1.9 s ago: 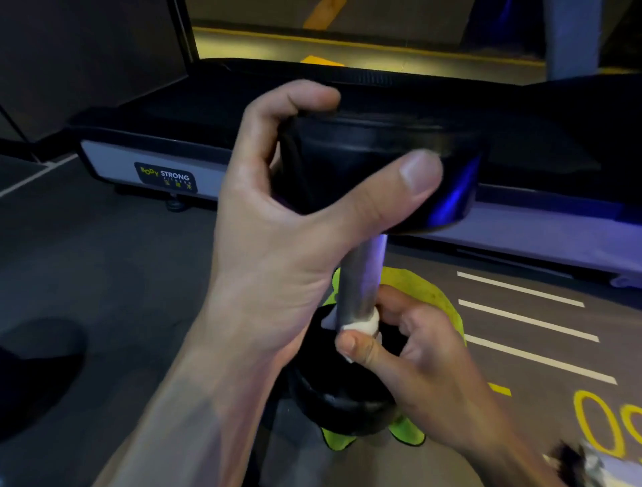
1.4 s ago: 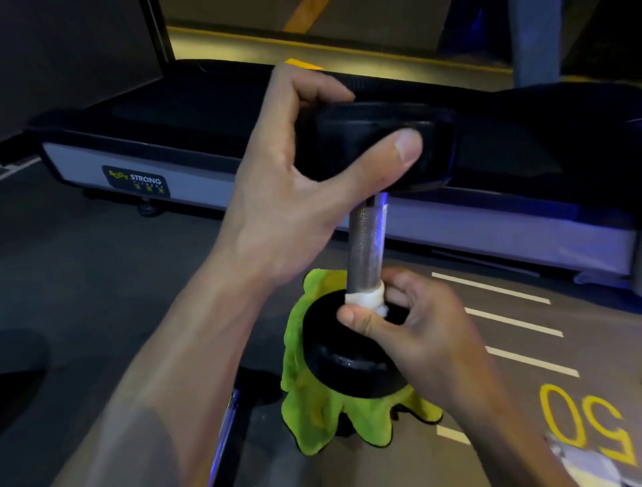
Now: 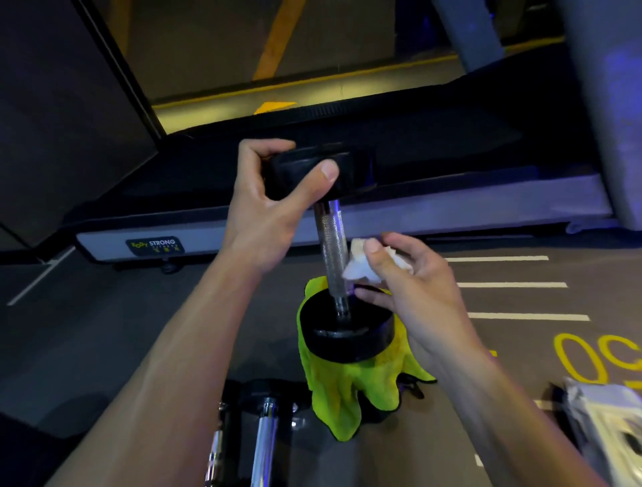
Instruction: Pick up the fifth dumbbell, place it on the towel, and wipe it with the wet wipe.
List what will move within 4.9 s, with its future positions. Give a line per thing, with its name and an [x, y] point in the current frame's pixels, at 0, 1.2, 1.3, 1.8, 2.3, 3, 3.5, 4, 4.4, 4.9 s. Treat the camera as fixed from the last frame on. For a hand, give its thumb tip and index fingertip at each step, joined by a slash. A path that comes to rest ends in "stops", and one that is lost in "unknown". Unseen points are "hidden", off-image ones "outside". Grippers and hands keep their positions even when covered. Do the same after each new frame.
white wet wipe: [367, 262] [344, 227] [336, 233] [305, 242] [317, 217] [322, 211] [329, 225] [313, 251] [322, 236] [340, 290]
right hand: [366, 246]/[373, 238] [357, 217]/[336, 220] [352, 239]/[330, 218] [324, 192]/[313, 217] [327, 212]/[327, 204] [309, 218]/[320, 208] [329, 220]/[321, 244] [339, 222]/[317, 256] [333, 209]/[315, 244] [338, 287]/[342, 297]

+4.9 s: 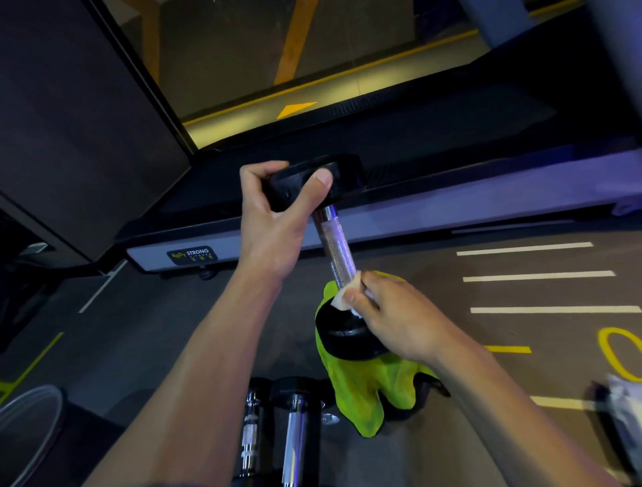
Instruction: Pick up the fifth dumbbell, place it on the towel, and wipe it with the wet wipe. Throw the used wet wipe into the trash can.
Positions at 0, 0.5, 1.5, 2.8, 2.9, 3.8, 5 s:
black dumbbell with chrome handle: [338, 254] [340, 258] [333, 262] [318, 266] [311, 270] [137, 423] [191, 463]
white wet wipe: [348, 294] [367, 292] [324, 324] [340, 300] [333, 303] [242, 428] [201, 475]
left hand: [324, 177]/[288, 171] [325, 178]/[292, 167] [320, 186]/[288, 172] [313, 262]/[329, 269] [303, 269]/[322, 269] [132, 402]/[152, 417] [197, 483]/[196, 471]
right hand: [345, 292]/[351, 301] [360, 310]/[343, 294] [337, 350]/[323, 332] [332, 304]/[340, 313] [331, 304]/[336, 308] [238, 422]/[243, 434] [218, 467]/[202, 467]

